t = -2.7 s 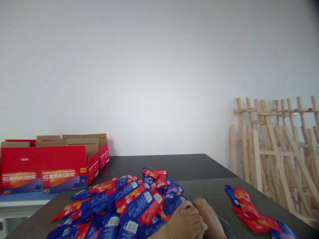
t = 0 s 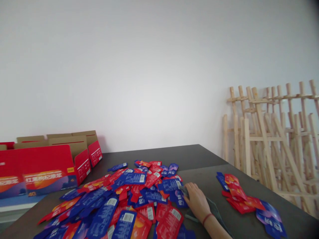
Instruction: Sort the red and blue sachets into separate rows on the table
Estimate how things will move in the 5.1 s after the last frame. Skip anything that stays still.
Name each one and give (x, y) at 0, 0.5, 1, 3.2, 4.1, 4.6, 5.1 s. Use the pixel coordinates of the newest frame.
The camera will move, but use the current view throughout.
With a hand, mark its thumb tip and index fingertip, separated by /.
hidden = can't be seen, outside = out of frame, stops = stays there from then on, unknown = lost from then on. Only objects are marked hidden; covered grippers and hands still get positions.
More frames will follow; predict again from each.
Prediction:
grey cloth: (212, 210) (207, 209) (206, 202) hidden (214, 208) (201, 208) (213, 204)
blue sachet: (179, 199) (191, 200) (191, 195) hidden hidden hidden hidden
red sachet: (237, 191) (237, 191) (237, 191) hidden (203, 186) (195, 204) (199, 192)
right hand: (186, 194)/(184, 191) (203, 191)/(199, 187) (200, 183)/(198, 181) unknown

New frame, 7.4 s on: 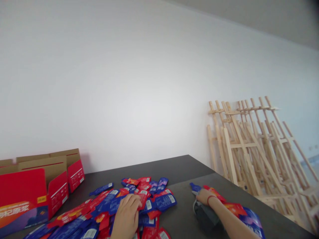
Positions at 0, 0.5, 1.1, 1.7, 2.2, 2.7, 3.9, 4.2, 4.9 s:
grey cloth: (207, 218) (210, 230) (185, 235) (211, 217) (195, 224) (210, 224) (180, 223) (197, 227) (194, 225)
blue sachet: (196, 188) (191, 215) (191, 217) (192, 219) (186, 223) hidden hidden hidden hidden
red sachet: (212, 191) (212, 191) (212, 191) (212, 191) (212, 191) (186, 201) (174, 227) (178, 217) (178, 219)
left hand: (134, 211)/(142, 210) (189, 233)/(188, 219) (189, 232)/(192, 231) (178, 220)/(185, 220) (177, 225)/(182, 229) (149, 195)/(155, 190) (177, 218)/(179, 216) (173, 216)/(175, 214) (171, 218)/(177, 220)
right hand: (192, 192)/(193, 188) (204, 218)/(194, 208) (190, 233)/(182, 223) (207, 203)/(204, 199) (201, 220)/(194, 213) (204, 215)/(195, 204) (187, 228)/(179, 218) (199, 215)/(193, 210) (196, 216)/(190, 210)

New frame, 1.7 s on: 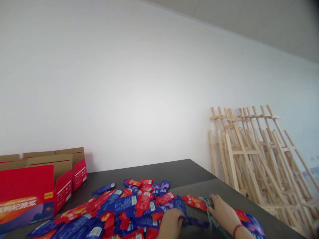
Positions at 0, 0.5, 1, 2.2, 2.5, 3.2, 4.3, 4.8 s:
grey cloth: (213, 221) (197, 227) (211, 228) (182, 225) (198, 231) (195, 228) (194, 226) (195, 225)
blue sachet: (194, 222) (189, 225) hidden hidden hidden hidden hidden hidden
red sachet: (194, 202) (194, 202) (190, 203) (178, 226) (182, 218) (182, 220) (166, 212) (166, 212)
red sachet: (242, 215) (242, 215) (242, 215) (242, 215) (242, 215) (242, 215) (242, 215) (233, 212)
left hand: (181, 222)/(187, 222) (179, 227)/(184, 232) (152, 196)/(158, 191) (179, 220)/(182, 218) (175, 218)/(177, 217) (174, 220)/(179, 223) (166, 199)/(168, 204) (221, 219)/(223, 211)
right hand: (210, 206)/(206, 203) (203, 223)/(196, 217) (205, 219)/(197, 207) (189, 230)/(181, 221) (200, 219)/(195, 213) (198, 219)/(192, 213) (199, 222)/(193, 218) unknown

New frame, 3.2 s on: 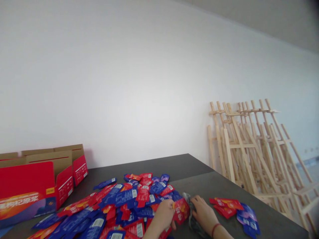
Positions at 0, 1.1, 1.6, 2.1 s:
red sachet: (180, 211) (166, 204) stops
red sachet: (231, 204) (231, 204) (229, 203) (209, 189)
left hand: (173, 211)/(178, 213) (165, 192)/(168, 197) (218, 209)/(220, 202) (198, 187)/(202, 188)

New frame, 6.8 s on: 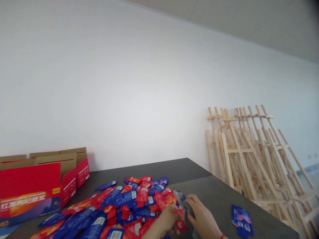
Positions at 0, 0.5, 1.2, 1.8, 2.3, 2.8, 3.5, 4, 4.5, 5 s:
grey cloth: (188, 214) (194, 220) (218, 227) (208, 236) (215, 235) (210, 231) (203, 226) (188, 217) (179, 216) (210, 218)
red sachet: (179, 221) (181, 223) (179, 208) (169, 202) (170, 201) (170, 201) (170, 201) (170, 201) hidden hidden
blue and purple sachet: (241, 219) (241, 219) (241, 219) (219, 219) (198, 219) (194, 222) (188, 226) (185, 230) (180, 230) (187, 218)
left hand: (183, 217)/(183, 216) (182, 230)/(184, 226) (177, 220)/(177, 205) (162, 207)/(163, 198) (180, 227)/(182, 227) (183, 238)/(182, 226) (180, 233)/(183, 231) (178, 230)/(183, 230) (180, 223)/(184, 223) (175, 219)/(181, 221)
right hand: (191, 215)/(184, 207) (199, 218)/(193, 213) (217, 213)/(216, 199) (198, 211)/(201, 215) (209, 226)/(210, 232) unknown

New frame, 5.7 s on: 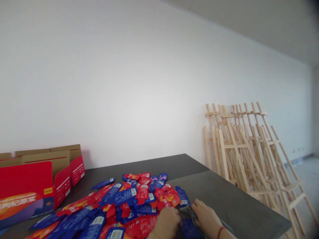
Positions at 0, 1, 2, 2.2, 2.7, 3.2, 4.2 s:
grey cloth: (192, 214) (228, 214) stops
blue and purple sachet: (189, 228) (185, 215) (182, 206) (184, 213) (185, 213) (181, 210) (183, 218)
heap of red and blue sachets: (114, 209) (114, 209) (114, 209) (114, 209) (114, 212) (107, 219) (102, 229)
left hand: (179, 224)/(183, 229) (174, 207)/(175, 204) (175, 213)/(179, 204) (180, 225)/(180, 209) (166, 214)/(167, 204) (155, 204)/(157, 195) (158, 238)/(159, 219)
right hand: (199, 218)/(192, 213) (191, 225)/(187, 222) (184, 207)/(178, 205) (186, 215)/(181, 212) (194, 212)/(188, 205) (189, 230)/(181, 214) (187, 234)/(182, 220)

